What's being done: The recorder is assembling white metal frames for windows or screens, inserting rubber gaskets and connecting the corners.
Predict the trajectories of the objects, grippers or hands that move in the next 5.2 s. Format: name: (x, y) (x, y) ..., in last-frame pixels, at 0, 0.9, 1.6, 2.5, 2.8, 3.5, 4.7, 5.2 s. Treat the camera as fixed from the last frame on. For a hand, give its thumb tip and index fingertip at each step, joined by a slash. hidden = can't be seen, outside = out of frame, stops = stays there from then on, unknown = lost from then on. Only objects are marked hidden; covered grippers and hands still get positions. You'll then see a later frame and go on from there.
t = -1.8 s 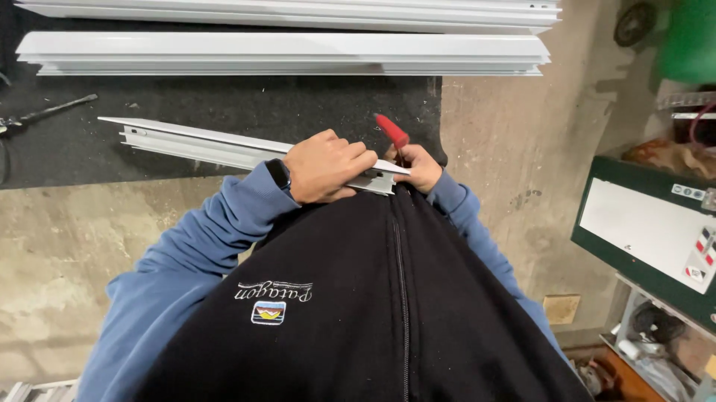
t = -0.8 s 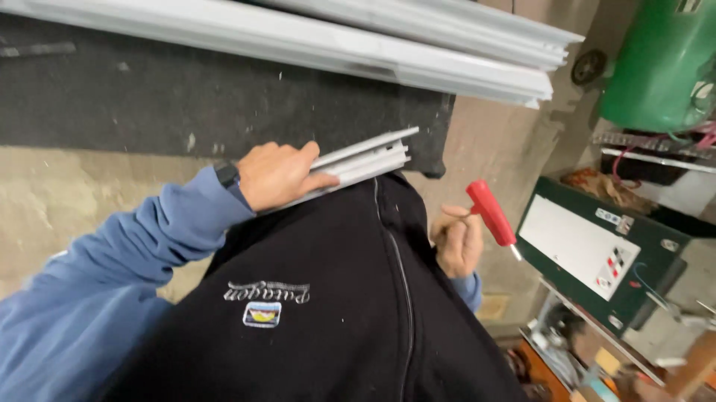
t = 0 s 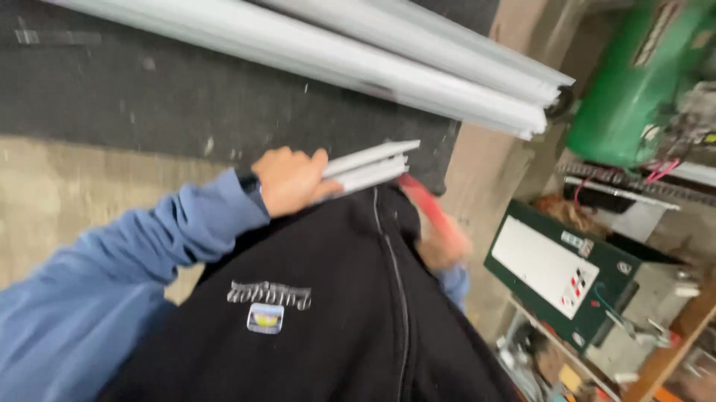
short white metal profile: (319, 182) outside outside stops
red T-handle hex key: (434, 214) (541, 133) outside outside stops
long white metal profile: (392, 31) (392, 31) (392, 31) (365, 37) (394, 63) (131, 94) outside outside
long white metal profile: (302, 50) (302, 50) (302, 50) (302, 50) (302, 50) (327, 86) (172, 24) (172, 24)
left hand: (339, 186)/(311, 170) outside outside (302, 34)/outside outside (180, 207)/(109, 164) outside outside
right hand: (411, 211)/(414, 203) (522, 165)/(506, 164) (484, 17)/(486, 7) (430, 74)/(450, 32) (487, 101)/(520, 44) (354, 120)/(358, 71) outside outside

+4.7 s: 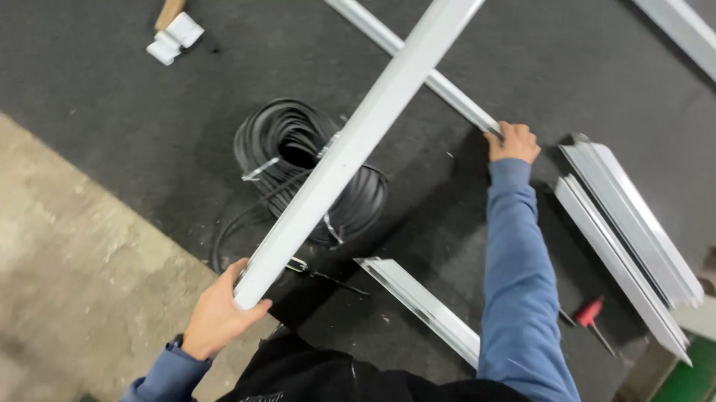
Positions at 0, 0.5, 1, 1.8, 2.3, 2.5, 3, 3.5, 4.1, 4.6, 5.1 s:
long white metal profile: (358, 140) (309, 139) (275, 175) (357, 182) (395, 181) (403, 176) (374, 194) stops
long white metal profile: (453, 329) (453, 329) (453, 329) (453, 329) (496, 379) (498, 370) (480, 376) outside outside (421, 283) (443, 217)
thin white metal strip: (420, 69) (415, 67) hidden hidden (398, 62) stops
coil of black rubber gasket: (310, 170) (310, 170) (295, 142) (227, 99) stops
screwdriver with pale handle: (319, 275) (319, 275) (319, 275) (423, 299) (487, 369) (504, 378) (499, 396) outside outside outside (510, 381)
left hand: (267, 302)/(243, 258) (266, 274)/(244, 236) (248, 287)/(226, 247) (333, 254)/(324, 204) (356, 238)/(360, 199) (366, 236)/(362, 202) (414, 348)/(430, 308) outside outside outside/(317, 381) (399, 330)/(384, 312)
right hand: (487, 135)/(501, 124) (419, 87)/(428, 65) (331, 183)/(376, 151) (412, 304)/(429, 282) (468, 363)/(492, 359) (480, 371)/(506, 361) (483, 400)/(494, 380) outside outside (472, 384)/(484, 371) (606, 309)/(643, 299)

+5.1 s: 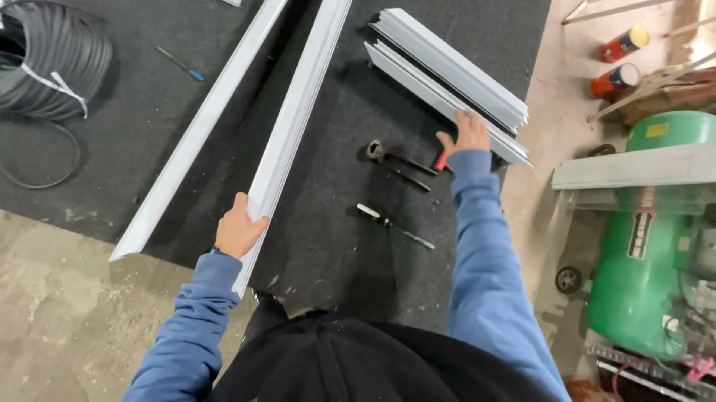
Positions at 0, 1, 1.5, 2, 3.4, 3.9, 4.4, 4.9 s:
short white metal profile: (445, 103) (405, 146) (268, 189) (250, 97) hidden outside stops
long white metal profile: (293, 117) (318, 121) (316, 126) (316, 126) (316, 126) (316, 126) (316, 126) (310, 126)
short white metal profile: (453, 67) (453, 67) (453, 67) (453, 67) (453, 67) (445, 68) (468, 68) (474, 105)
left hand: (266, 218)/(246, 207) (285, 218)/(266, 194) (225, 223)/(229, 190) (210, 175)/(201, 108) (272, 157)/(268, 145) (268, 160)/(263, 152) (260, 150)/(259, 146) (266, 218)/(250, 199)
right hand: (439, 134)/(458, 110) (422, 193)/(441, 164) (293, 242)/(272, 209) (238, 203)/(237, 190) unknown

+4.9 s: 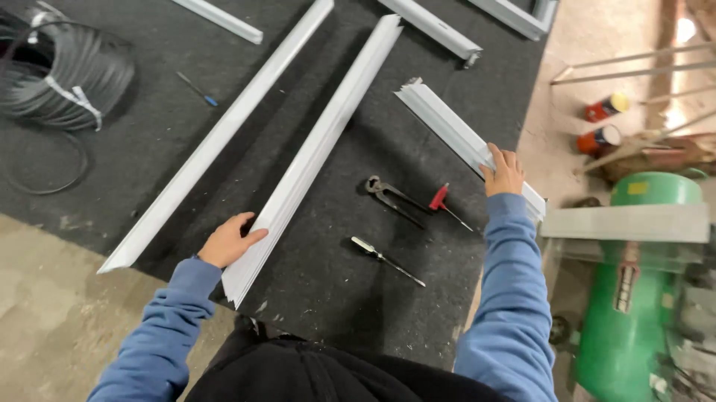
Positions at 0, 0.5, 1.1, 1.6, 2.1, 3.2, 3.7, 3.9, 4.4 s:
long white metal profile: (229, 123) (229, 123) (241, 116) (226, 132) (123, 107) (231, 82) (405, 179) (352, 273) (266, 304)
long white metal profile: (315, 151) (318, 148) (325, 150) (351, 158) (379, 145) (406, 77) (416, 64) stops
left hand: (265, 232)/(251, 214) (273, 244)/(253, 220) (193, 212)/(176, 184) (170, 218)/(164, 186) (72, 237)/(51, 200) (168, 252)/(144, 218) (185, 277)/(194, 236) (146, 289)/(183, 258) (138, 281)/(179, 267)
right hand: (480, 168)/(491, 145) (464, 164)/(480, 144) (250, 254)/(282, 225) (288, 267)/(301, 234) (383, 279)/(374, 251) (479, 134)/(467, 130) (485, 207)/(469, 175) (432, 304)/(426, 257) (356, 344)/(343, 334)

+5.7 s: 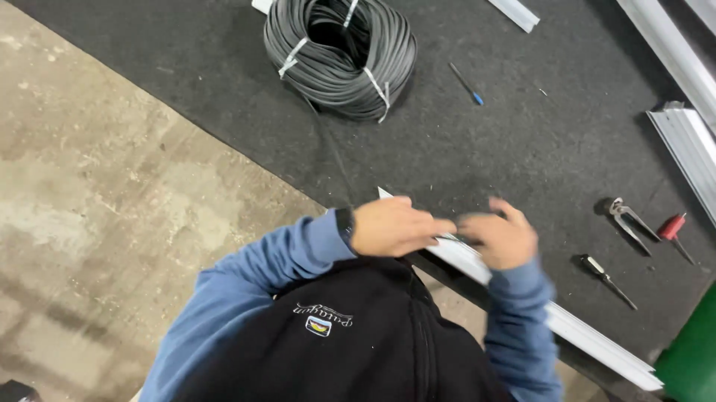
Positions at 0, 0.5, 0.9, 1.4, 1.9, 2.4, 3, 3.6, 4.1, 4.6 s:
coil of black rubber gasket: (339, 50) (344, 52) (348, 49) (352, 53) (350, 52) (350, 51) (354, 65) (352, 65) (348, 63) hidden
left hand: (416, 236)/(433, 224) (286, 84)/(279, 70) (305, 95)/(301, 91) (300, 96)/(296, 94) (297, 86)/(294, 84) (303, 85)/(296, 85) (317, 85)/(314, 72) (173, 20)/(167, 16) unknown
right hand: (482, 233)/(473, 217) (423, 186)/(434, 160) (332, 128)/(333, 116) (323, 92)/(322, 85) (324, 82)/(325, 78) (312, 73)/(316, 75) (332, 90)/(335, 89) (321, 103)/(331, 81) (255, 3)/outside unknown

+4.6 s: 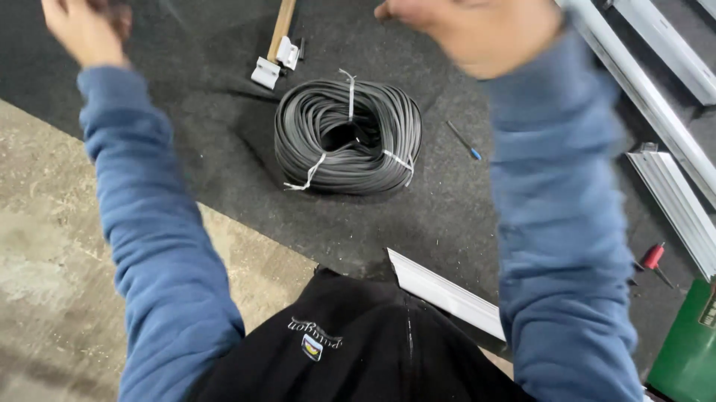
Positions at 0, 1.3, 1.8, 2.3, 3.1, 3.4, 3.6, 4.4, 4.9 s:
coil of black rubber gasket: hidden (350, 154) (346, 149) (346, 148) (380, 140) (384, 160) (381, 165) (401, 192) (373, 166)

